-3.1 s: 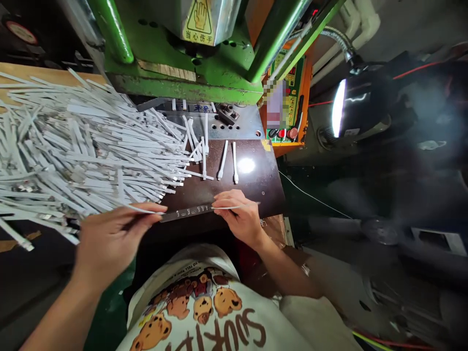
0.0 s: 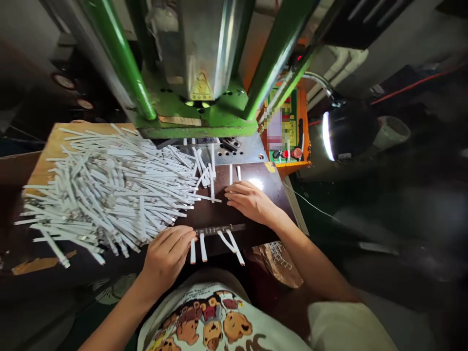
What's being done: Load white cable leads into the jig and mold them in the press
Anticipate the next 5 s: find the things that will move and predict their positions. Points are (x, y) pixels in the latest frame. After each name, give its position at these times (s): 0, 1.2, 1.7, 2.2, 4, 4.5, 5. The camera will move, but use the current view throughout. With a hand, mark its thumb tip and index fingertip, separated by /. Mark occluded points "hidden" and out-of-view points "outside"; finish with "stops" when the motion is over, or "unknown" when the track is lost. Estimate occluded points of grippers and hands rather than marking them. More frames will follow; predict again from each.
slotted metal jig bar: hidden hidden hidden (205, 121) (216, 223) stops
white cable lead: (203, 248) (203, 248) (203, 248) (203, 248) hidden (196, 134) (194, 133)
white cable lead: (227, 242) (227, 242) (227, 242) (227, 242) hidden (210, 134) (207, 131)
white cable lead: (193, 251) (195, 249) (195, 249) (195, 249) hidden (188, 134) (186, 135)
white cable lead: (236, 248) (236, 248) (236, 248) (236, 248) hidden (217, 136) (214, 132)
white cable lead: (186, 140) (186, 140) (190, 142) (194, 144) (208, 240) stops
white cable lead: (195, 138) (195, 138) (199, 141) (204, 143) (219, 233) stops
white cable lead: (219, 136) (219, 136) (226, 139) (235, 142) (250, 220) stops
white plastic molding runner: hidden hidden hidden (212, 134) (219, 220) stops
left hand: (189, 238)/(197, 233) (170, 199)/(190, 186) unknown
right hand: (229, 200)/(224, 198) (223, 142)/(220, 134) unknown

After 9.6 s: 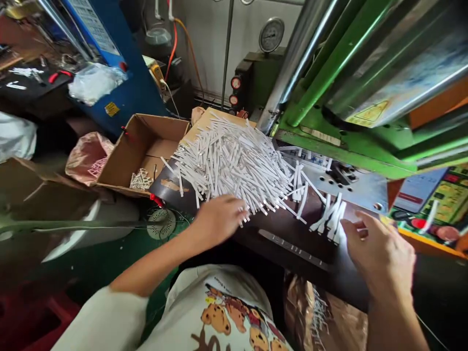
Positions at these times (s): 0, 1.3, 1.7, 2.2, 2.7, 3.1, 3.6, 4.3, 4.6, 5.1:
slotted metal jig bar: (294, 250) (284, 244) (288, 244) (288, 246) (283, 244) (280, 241) (285, 245) stops
white cable lead: hidden (233, 207) (271, 249) (269, 251) (267, 253) (271, 253) stops
white cable lead: hidden (322, 267) (287, 259) (295, 262) (295, 262) (295, 262) (295, 262) (288, 262) (284, 264) (283, 261)
white cable lead: hidden hidden hidden (307, 209) (316, 280) (310, 274) (310, 274) (305, 273) (303, 275) (303, 270)
white cable lead: hidden hidden hidden hidden hidden hidden hidden (337, 281) (319, 300) (318, 279)
left hand: (246, 211)/(244, 210) (262, 224)/(262, 213) (277, 240)/(292, 242) (274, 240)/(290, 242) (272, 238)/(286, 236) (273, 238)/(283, 235) (272, 239)/(284, 237) (270, 239)/(285, 237) (272, 240)/(285, 237) (307, 144)/(310, 141)
right hand: (341, 217)/(340, 216) (297, 252)/(292, 250) (294, 252)/(284, 248) (312, 219)/(308, 216) (312, 263)/(307, 260) (289, 214)/(284, 212) (290, 215)/(289, 212) (328, 268)/(324, 267) (327, 271)/(319, 269) (364, 168)/(352, 164)

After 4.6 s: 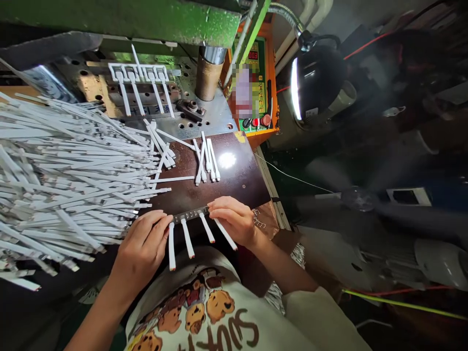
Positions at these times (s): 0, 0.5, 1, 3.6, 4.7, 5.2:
slotted metal jig bar: (140, 70) (139, 61) (148, 66) (176, 211) stops
slotted metal jig bar: (189, 214) (189, 213) (189, 213) (126, 65) hidden hidden
white cable lead: (138, 98) (130, 86) (143, 106) (168, 230) stops
white cable lead: (158, 98) (151, 84) (168, 105) (195, 221) stops
white cable lead: (125, 98) (115, 86) (127, 105) (150, 235) stops
white cable lead: (168, 100) (162, 88) (182, 109) (210, 224) stops
white cable lead: (172, 246) (174, 242) (174, 242) (122, 94) (128, 104) (128, 104)
white cable lead: (187, 239) (187, 234) (187, 234) (132, 92) (138, 104) (138, 104)
white cable lead: (207, 228) (159, 102) stops
white cable lead: (225, 234) (170, 101) stops
white plastic molding runner: (139, 71) (136, 61) (149, 76) (179, 210) stops
left hand: (166, 228)/(173, 216) (106, 96)/(119, 90) unknown
right hand: (214, 214)/(209, 218) (191, 98)/(184, 99) (190, 87)/(180, 86) (149, 82)/(134, 81) (249, 198)/(231, 189) (247, 199)/(231, 189)

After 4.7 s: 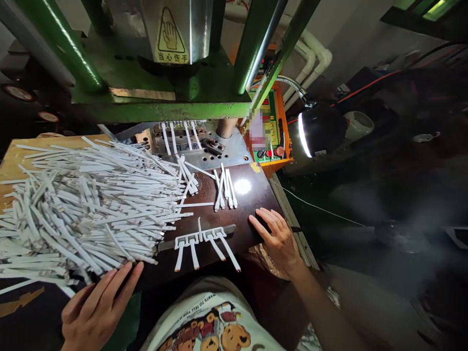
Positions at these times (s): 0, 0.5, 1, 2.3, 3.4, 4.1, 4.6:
slotted metal jig bar: (197, 237) (197, 237) (197, 237) (219, 240) (209, 245) (207, 243) (209, 241)
white cable lead: (195, 255) (195, 255) (195, 255) (216, 262) hidden hidden hidden
white cable lead: (217, 249) (217, 249) (217, 249) (238, 255) hidden hidden hidden
white cable lead: (179, 257) (179, 257) (179, 257) (202, 263) hidden hidden hidden
white cable lead: (230, 253) (230, 253) (230, 253) (251, 261) hidden hidden hidden
white cable lead: hidden hidden hidden hidden (201, 209) (173, 269) (207, 267)
white cable lead: hidden hidden hidden hidden (182, 167) (243, 249) (228, 268)
left hand: (118, 284)/(139, 270) (123, 289)/(136, 272) (155, 278)/(160, 259) (188, 259)/(206, 242) (186, 214)/(187, 217) (189, 246)/(195, 242) (200, 253)/(205, 246)
right hand: (267, 228)/(248, 218) (265, 229)/(248, 218) (237, 251)/(235, 228) (284, 233)/(279, 225) (189, 182)/(190, 184) (224, 243)/(221, 243) (221, 236)/(210, 240)

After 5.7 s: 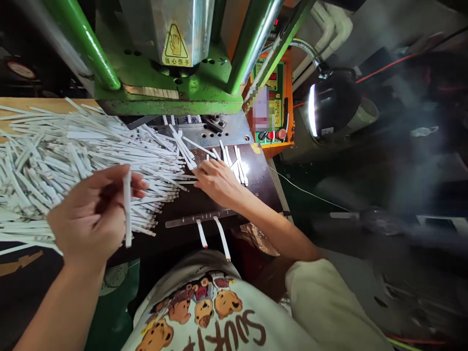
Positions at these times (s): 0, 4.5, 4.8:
slotted metal jig bar: (201, 217) hidden (170, 96)
white cable lead: (202, 234) (171, 106) hidden
white cable lead: (222, 239) (187, 115) hidden
white cable lead: (128, 208) (163, 114) hidden
right hand: (197, 181)/(199, 180) (191, 95)/(189, 102) (181, 95)/(176, 99)

